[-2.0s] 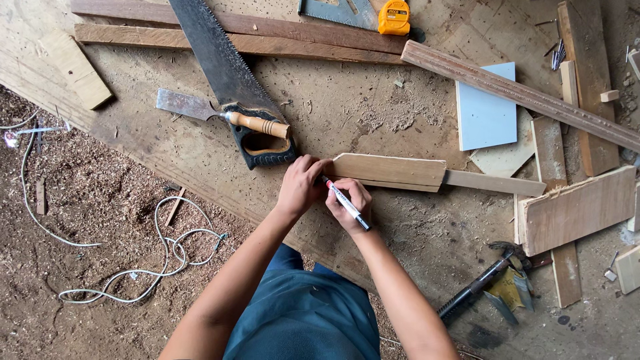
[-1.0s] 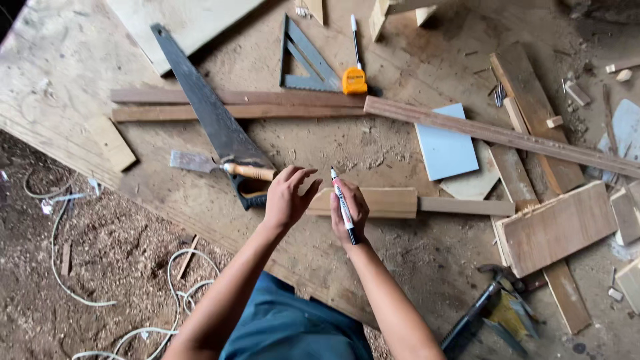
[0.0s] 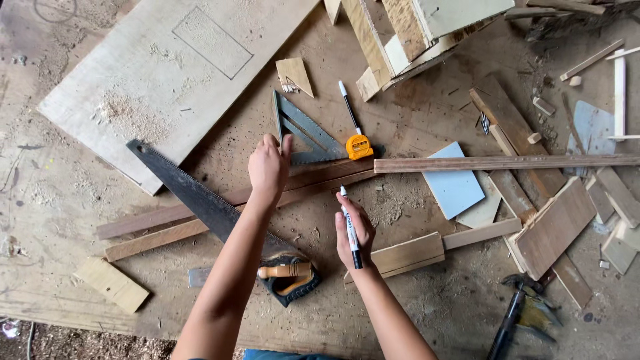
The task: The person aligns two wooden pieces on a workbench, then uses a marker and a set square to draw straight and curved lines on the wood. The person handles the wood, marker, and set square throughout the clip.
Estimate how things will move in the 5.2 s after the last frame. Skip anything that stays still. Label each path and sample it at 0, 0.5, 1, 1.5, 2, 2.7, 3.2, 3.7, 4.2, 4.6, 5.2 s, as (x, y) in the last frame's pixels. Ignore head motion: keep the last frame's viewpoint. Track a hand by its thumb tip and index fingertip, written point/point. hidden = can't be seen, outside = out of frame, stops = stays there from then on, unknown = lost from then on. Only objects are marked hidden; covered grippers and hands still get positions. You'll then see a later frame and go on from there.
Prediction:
white marker with black end: (351, 228) (382, 252) (411, 286) (391, 282) (390, 284) (390, 283) (387, 280) (383, 278) (385, 281) (385, 279) (377, 274)
metal triangular set square: (303, 135) (322, 162) (368, 230) (370, 230) (365, 232) (362, 226) (361, 226) (362, 227) (358, 224) stops
left hand: (287, 138)/(274, 147) (296, 169)/(291, 170) (351, 218)/(350, 213) (359, 234)/(355, 217) (364, 280)/(359, 246) (353, 263)/(355, 243) (354, 265)/(352, 242) (356, 265)/(355, 243) (352, 259)/(363, 236) (349, 259)/(361, 236) (353, 266)/(350, 244)
right hand: (338, 209)/(341, 194) (373, 234)/(380, 218) (405, 268)/(416, 258) (381, 270)/(399, 262) (379, 269)/(406, 266) (378, 268)/(405, 263) (378, 265)/(400, 259) (377, 263)/(396, 256) (383, 265)/(396, 256) (383, 265)/(393, 253) (374, 262)/(388, 249)

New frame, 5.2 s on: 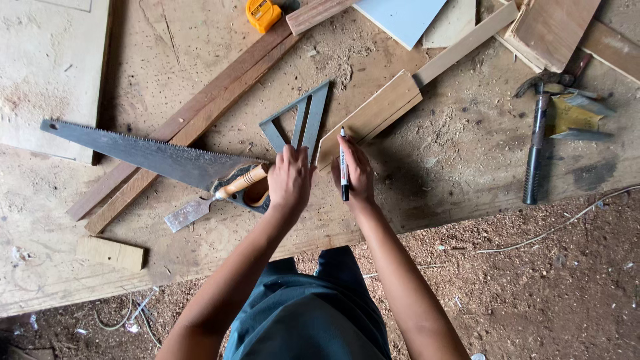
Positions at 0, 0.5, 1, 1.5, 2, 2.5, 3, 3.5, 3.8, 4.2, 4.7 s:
metal triangular set square: (302, 123) (306, 137) (308, 133) (307, 133) (308, 133) (308, 128) (307, 128) stops
left hand: (316, 168)/(302, 148) (285, 124)/(277, 117) (275, 119)/(274, 118) (280, 120)/(278, 119) (307, 144)/(301, 111) (312, 179)/(322, 121) (313, 176)/(322, 122) (314, 175)/(321, 119) (314, 175)/(322, 119) (314, 176)/(322, 119) (313, 169)/(319, 119)
right hand: (335, 155)/(341, 135) (336, 155)/(340, 135) (335, 154)/(343, 132) (319, 157)/(340, 130) (315, 155)/(335, 129) (317, 154)/(336, 130) (338, 146)/(341, 131) (333, 148)/(337, 144) (332, 148)/(336, 145) (331, 146)/(335, 144) (326, 144)/(330, 140)

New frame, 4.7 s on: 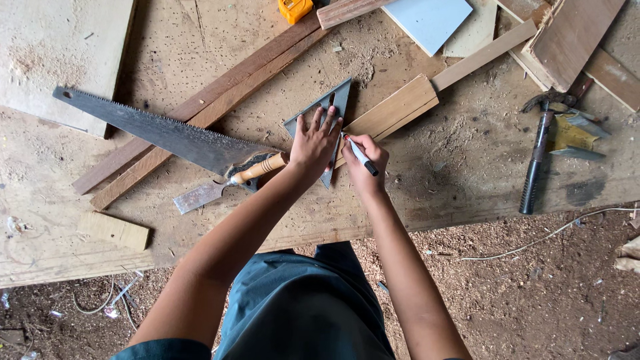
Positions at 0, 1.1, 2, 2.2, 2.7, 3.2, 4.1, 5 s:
white marker with black end: (360, 155) (353, 186) (407, 198) (424, 193) (427, 167) (448, 135) (436, 118) (427, 150)
metal triangular set square: (324, 121) (324, 123) (332, 134) (336, 135) (333, 133) (333, 141) (352, 133) (388, 115)
knife-shaped wooden piece with narrow handle: (415, 98) (415, 98) (415, 98) (415, 98) (415, 98) (414, 116) (407, 116) (422, 106)
left hand: (328, 166)/(340, 117) (328, 165)/(340, 117) (334, 181)/(349, 127) (336, 182)/(340, 126) (347, 164)/(321, 140) (333, 154)/(322, 150) (355, 145)/(344, 141) (397, 127)/(370, 124)
right hand: (346, 143)/(351, 139) (336, 172)/(342, 175) (396, 179)/(400, 176) (411, 176)/(416, 170) (414, 157)/(419, 145) (426, 129)/(460, 110) (414, 119)/(432, 89) (415, 144)/(429, 123)

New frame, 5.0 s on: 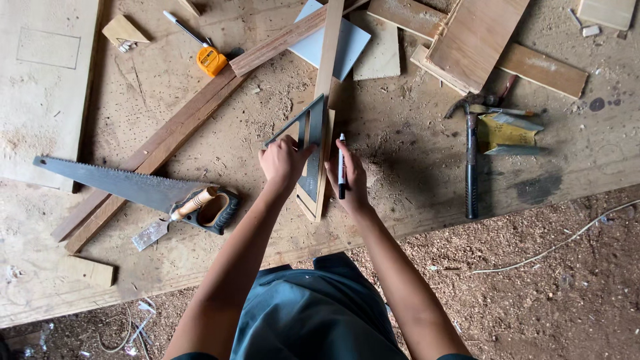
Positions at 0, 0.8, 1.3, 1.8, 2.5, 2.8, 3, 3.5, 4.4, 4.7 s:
white marker with black end: (341, 167) (335, 169) (333, 169) (328, 169) (333, 168) (332, 168) (336, 166) (346, 141) stops
left hand: (315, 149)/(292, 150) (321, 150)/(295, 147) (321, 151)/(294, 147) (324, 150)/(294, 144) (324, 152)/(305, 102) (322, 153)/(310, 103) stops
right hand: (326, 163)/(338, 141) (322, 165)/(333, 143) (320, 164)/(332, 143) (319, 162)/(324, 146) (316, 165)/(331, 143) (315, 166)/(331, 142) (325, 159)/(335, 138) (337, 130)/(340, 121) stops

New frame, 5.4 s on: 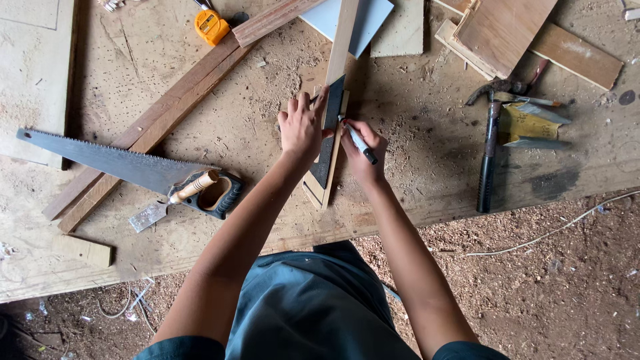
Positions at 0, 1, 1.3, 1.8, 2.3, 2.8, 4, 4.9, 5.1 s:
white marker with black end: (358, 141) (348, 195) (348, 205) (354, 193) (351, 191) (351, 191) (351, 208) (341, 218) (341, 230)
metal triangular set square: (326, 122) (325, 122) (326, 124) (326, 123) (323, 136) (321, 154) stops
left hand: (330, 136)/(324, 82) (337, 136)/(324, 82) (333, 137)/(324, 82) (331, 140)/(324, 85) (329, 152)/(320, 98) (327, 166)/(321, 116) (328, 164)/(321, 116) stops
right hand: (344, 129)/(347, 128) (333, 188)/(336, 179) (332, 196)/(336, 187) (347, 184)/(348, 170) (342, 184)/(344, 167) (343, 184)/(345, 165) (337, 196)/(340, 184) (331, 206)/(331, 196) (328, 216)/(328, 207)

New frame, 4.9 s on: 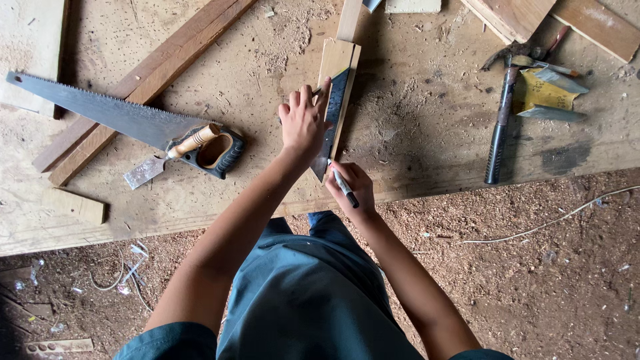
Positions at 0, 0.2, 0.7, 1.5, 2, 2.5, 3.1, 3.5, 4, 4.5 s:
white marker with black end: (343, 185) (343, 197) (370, 186) (373, 205) (365, 213) (423, 176) (455, 132) (431, 142) (413, 152) (431, 131)
metal triangular set square: (327, 117) (328, 116) (310, 127) (317, 164) (325, 178) (380, 134) (389, 96) (376, 102) (362, 114) (373, 108)
knife-shaped wooden piece with narrow handle: (339, 62) (339, 62) (339, 62) (339, 62) (339, 62) (317, 83) (294, 87) (305, 88) (313, 86) (300, 84)
left hand: (329, 126)/(327, 76) (330, 126)/(328, 75) (296, 105)/(314, 83) (279, 142)/(288, 112) (296, 148)/(299, 129) (320, 125)/(282, 95) (302, 116)/(291, 73) (302, 107)/(326, 93) (313, 100)/(263, 75) (312, 119)/(264, 90)
right hand: (333, 173)/(333, 161) (330, 183)/(331, 172) (356, 172)/(358, 165) (352, 197)/(361, 171) (346, 200)/(360, 181) (406, 162)/(421, 143) (427, 120)/(442, 92) (406, 129)/(422, 104) (391, 139)/(406, 117) (405, 124)/(417, 101)

